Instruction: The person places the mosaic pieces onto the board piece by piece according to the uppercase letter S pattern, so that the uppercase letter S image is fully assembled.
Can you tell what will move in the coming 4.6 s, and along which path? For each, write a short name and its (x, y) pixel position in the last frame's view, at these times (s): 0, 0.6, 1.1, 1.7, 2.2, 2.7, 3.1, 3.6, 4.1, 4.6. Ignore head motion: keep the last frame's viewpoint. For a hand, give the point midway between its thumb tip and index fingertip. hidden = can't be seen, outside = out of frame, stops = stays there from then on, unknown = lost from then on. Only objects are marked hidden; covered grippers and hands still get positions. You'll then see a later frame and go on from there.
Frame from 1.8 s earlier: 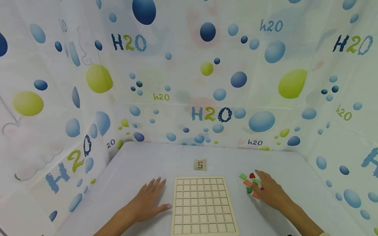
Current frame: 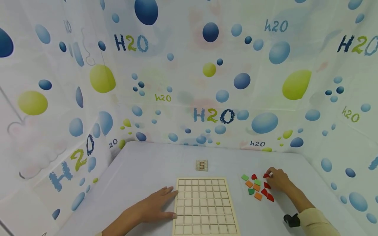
red quarter-circle tile: (266, 176) (267, 175) (266, 174) (243, 172) (218, 183) (210, 186) stops
right hand: (263, 177) (262, 176) (261, 176) (237, 175) (212, 185) (204, 189) (203, 190) (203, 190) (204, 191) (210, 188)

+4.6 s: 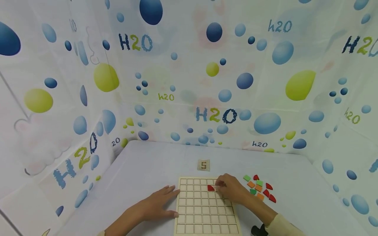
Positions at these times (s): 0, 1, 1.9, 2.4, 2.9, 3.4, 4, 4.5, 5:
light green square tile: (247, 178) (247, 177) (240, 175) (218, 181) (209, 183) (205, 187) stops
right hand: (212, 187) (240, 178) (234, 176) (212, 182) (200, 188) (198, 190) (198, 191) (215, 178) (246, 174)

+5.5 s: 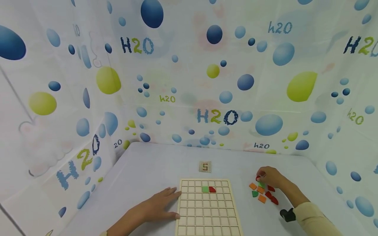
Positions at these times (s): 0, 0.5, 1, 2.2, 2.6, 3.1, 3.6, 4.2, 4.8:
red quarter-circle tile: (258, 178) (258, 177) (258, 175) (219, 178) (205, 182) (199, 188) stops
right hand: (253, 178) (252, 177) (253, 177) (214, 179) (199, 184) (193, 191) (193, 192) (194, 192) (202, 183)

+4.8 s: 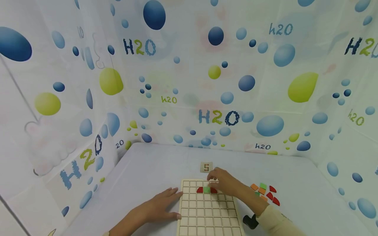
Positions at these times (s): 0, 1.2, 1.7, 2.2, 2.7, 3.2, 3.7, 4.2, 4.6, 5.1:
light green square tile: (263, 186) (263, 185) (262, 183) (261, 183) (261, 183) (256, 181) (235, 182) (210, 190) (202, 194) (201, 196)
right hand: (204, 183) (258, 185) (256, 183) (255, 183) (255, 183) (249, 182) (229, 183) (204, 191) (194, 196) (193, 200)

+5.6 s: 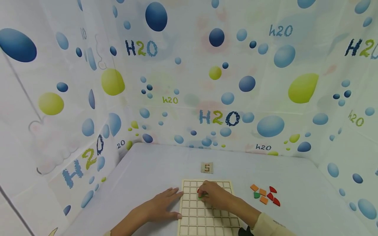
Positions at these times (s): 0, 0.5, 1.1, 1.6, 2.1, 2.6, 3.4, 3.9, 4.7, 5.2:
dark green quarter-circle tile: (256, 195) (256, 195) (256, 195) (256, 195) (256, 195) (255, 195) (253, 195) (251, 196) (220, 195) (202, 203)
right hand: (195, 200) (196, 200) (198, 198) (224, 191) (251, 196) (250, 197) (246, 197) (244, 198) (213, 198) (195, 208)

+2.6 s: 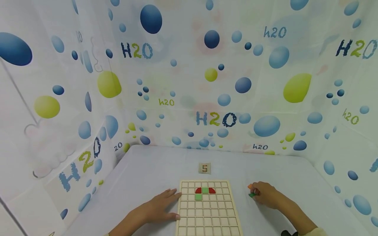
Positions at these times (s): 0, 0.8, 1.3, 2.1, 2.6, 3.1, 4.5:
dark green quarter-circle tile: (252, 194) (250, 194) (248, 195) (217, 195) (200, 203) (199, 205) hidden
right hand: (247, 196) (243, 196) (242, 197) (211, 198) (193, 208) (192, 210) (193, 207)

